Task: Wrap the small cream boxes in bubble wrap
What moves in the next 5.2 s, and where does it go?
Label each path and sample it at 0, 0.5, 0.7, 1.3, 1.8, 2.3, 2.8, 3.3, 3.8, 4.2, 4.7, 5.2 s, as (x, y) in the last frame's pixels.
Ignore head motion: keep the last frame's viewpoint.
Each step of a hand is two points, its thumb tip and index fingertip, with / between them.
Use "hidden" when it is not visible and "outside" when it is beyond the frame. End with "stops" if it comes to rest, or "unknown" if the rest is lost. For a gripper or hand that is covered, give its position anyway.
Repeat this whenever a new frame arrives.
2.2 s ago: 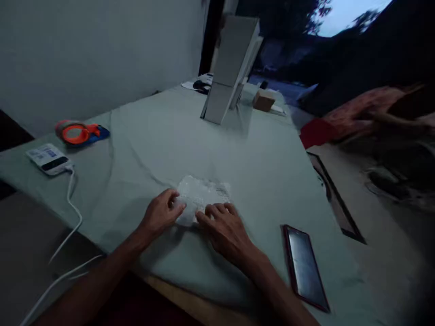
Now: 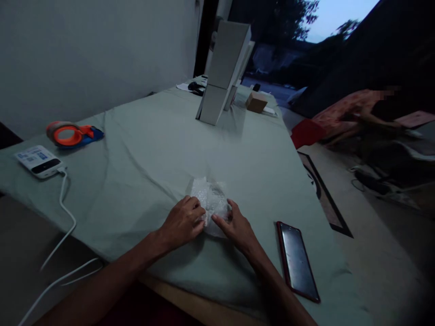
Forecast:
clear bubble wrap sheet: (209, 205) (209, 204) (208, 201) (204, 198) (204, 203) (203, 201) (204, 202) (202, 213) (203, 218) (198, 213) stops
left hand: (202, 218)/(204, 218) (203, 219)/(207, 217) (202, 220)/(207, 216) (198, 221)/(204, 194) (196, 218)/(204, 200) (197, 219)/(206, 200) (197, 220)/(206, 211) (194, 216)/(194, 195) (192, 217)/(199, 208) (197, 215)/(196, 192) (196, 213)/(193, 190) (195, 211)/(195, 190)
right hand: (215, 215)/(226, 200) (215, 211)/(224, 194) (212, 206)/(220, 193) (204, 220)/(209, 192) (217, 212)/(218, 190) (211, 209)/(207, 187) (210, 195)/(213, 187) (209, 213)/(204, 212) (210, 222)/(201, 213) (202, 208)/(201, 212) (200, 213)/(197, 209) (201, 205)/(198, 210)

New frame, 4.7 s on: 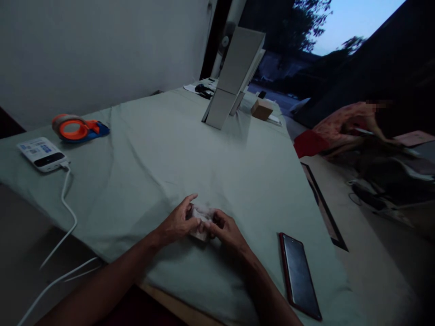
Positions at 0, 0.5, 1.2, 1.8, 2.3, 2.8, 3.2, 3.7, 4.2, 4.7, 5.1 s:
small cream box with red logo: (200, 228) (200, 227) (198, 224) (198, 223) (200, 227) (200, 226) (199, 222) (199, 224) (200, 225) (192, 250) (195, 245)
left hand: (201, 220)/(198, 195) (200, 218)/(200, 195) (198, 215)/(200, 196) (195, 215)/(197, 199) (194, 217)/(199, 214) (193, 219)/(197, 207) (192, 218)/(196, 205) (191, 220)/(197, 205) (200, 229)/(201, 206) (198, 218)/(194, 197) (197, 213)/(201, 201)
right hand: (205, 221)/(202, 215) (207, 212)/(203, 216) (204, 213)/(200, 213) (201, 227)/(198, 216) (201, 227)/(198, 216) (209, 220)/(209, 204) (204, 222)/(202, 211) (209, 204)/(206, 206) (210, 201)/(208, 206) (219, 187)/(218, 193) (226, 189)/(225, 188)

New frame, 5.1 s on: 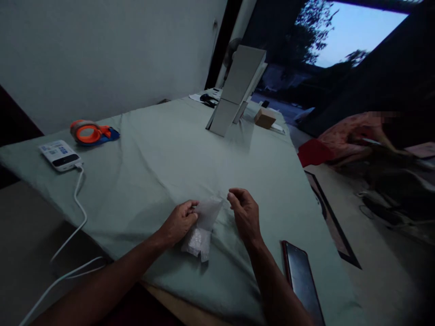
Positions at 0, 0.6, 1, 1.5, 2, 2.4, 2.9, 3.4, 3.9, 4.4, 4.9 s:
clear bubble wrap sheet: (203, 228) (205, 233) (210, 225) (212, 224) (209, 218) (211, 218) (204, 234) (203, 229) (204, 226) stops
small cream box with red logo: (198, 242) (209, 247) (209, 232) (209, 232) (209, 232) (209, 232) (209, 232) (205, 228) (249, 231) stops
left hand: (200, 216)/(203, 205) (211, 200)/(207, 207) (204, 190)/(200, 193) (198, 206)/(202, 195) (189, 194)/(191, 184) (201, 214)/(206, 204) (185, 242)/(194, 226) (194, 256)/(200, 215) (197, 251)/(199, 213) (196, 249)/(200, 214) (201, 237)/(204, 212)
right hand: (228, 193)/(227, 192) (218, 209)/(217, 214) (233, 205)/(228, 214) (233, 207)/(228, 214) (237, 207)/(238, 203) (222, 221)/(213, 225) (215, 243)/(214, 248) (205, 237)/(204, 219) (247, 237)/(251, 223) (206, 237)/(207, 221) (208, 235)/(211, 220)

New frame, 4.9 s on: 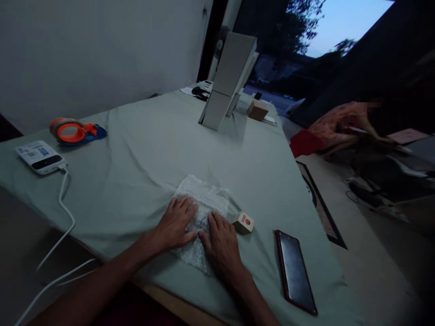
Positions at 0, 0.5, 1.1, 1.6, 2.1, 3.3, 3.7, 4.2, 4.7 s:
clear bubble wrap sheet: (200, 221) (198, 223) (198, 223) (198, 223) (200, 218) (203, 206) (204, 212) (201, 206) (196, 206)
small cream box with red logo: (244, 223) (243, 223) (202, 221) (199, 220) (200, 221) (202, 220) (201, 226) (198, 228) hidden
left hand: (196, 233)/(199, 207) (201, 256)/(204, 227) (183, 240)/(189, 215) (184, 241)/(190, 213) (175, 266)/(190, 232) (199, 212)/(200, 213) (198, 218)/(201, 220) (196, 218)/(197, 219) (175, 217)/(169, 213)
right hand: (203, 230)/(207, 215) (241, 225)/(246, 214) (204, 228)/(205, 209) (202, 229)/(203, 208) (208, 257)/(203, 258) (218, 218)/(220, 227) (215, 226)/(217, 232) (202, 234)/(198, 231) (199, 229)/(195, 228)

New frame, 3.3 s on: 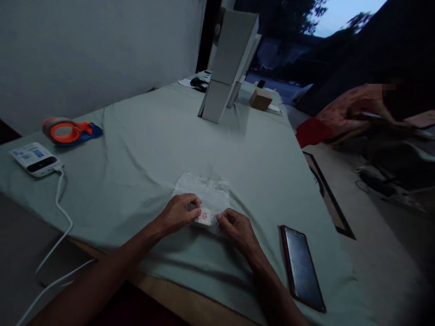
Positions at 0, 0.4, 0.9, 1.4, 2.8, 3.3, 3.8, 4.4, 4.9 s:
small cream box with red logo: (203, 217) (201, 224) (198, 226) hidden hidden hidden hidden hidden hidden
left hand: (198, 210)/(199, 211) (198, 216)/(201, 218) (195, 216)/(196, 217) (174, 216)/(169, 211) (200, 231)/(203, 229) (199, 230)/(204, 228) (202, 229)/(205, 207) (200, 227)/(206, 216) (199, 227)/(209, 211)
right hand: (219, 215)/(221, 224) (216, 224)/(218, 229) (202, 232)/(197, 230) (199, 227)/(195, 226) (216, 224)/(227, 205) (211, 214)/(217, 201) (206, 236)/(207, 206) (209, 193)/(215, 200) (207, 191)/(204, 202)

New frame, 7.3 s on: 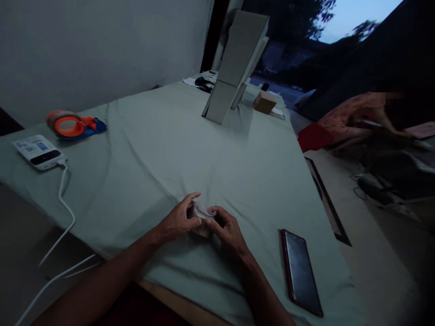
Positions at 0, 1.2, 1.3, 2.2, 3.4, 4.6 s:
small cream box with red logo: (201, 225) (199, 219) (200, 219) (203, 219) (201, 219) (200, 239)
left hand: (200, 220)/(201, 194) (199, 212)/(201, 193) (199, 212)/(202, 194) (199, 212)/(201, 196) (197, 217)/(195, 194) (202, 204)/(203, 187)
right hand: (207, 219)/(206, 214) (204, 223)/(201, 214) (203, 225)/(202, 214) (211, 223)/(214, 209) (207, 215)/(203, 215) (228, 177)/(224, 185)

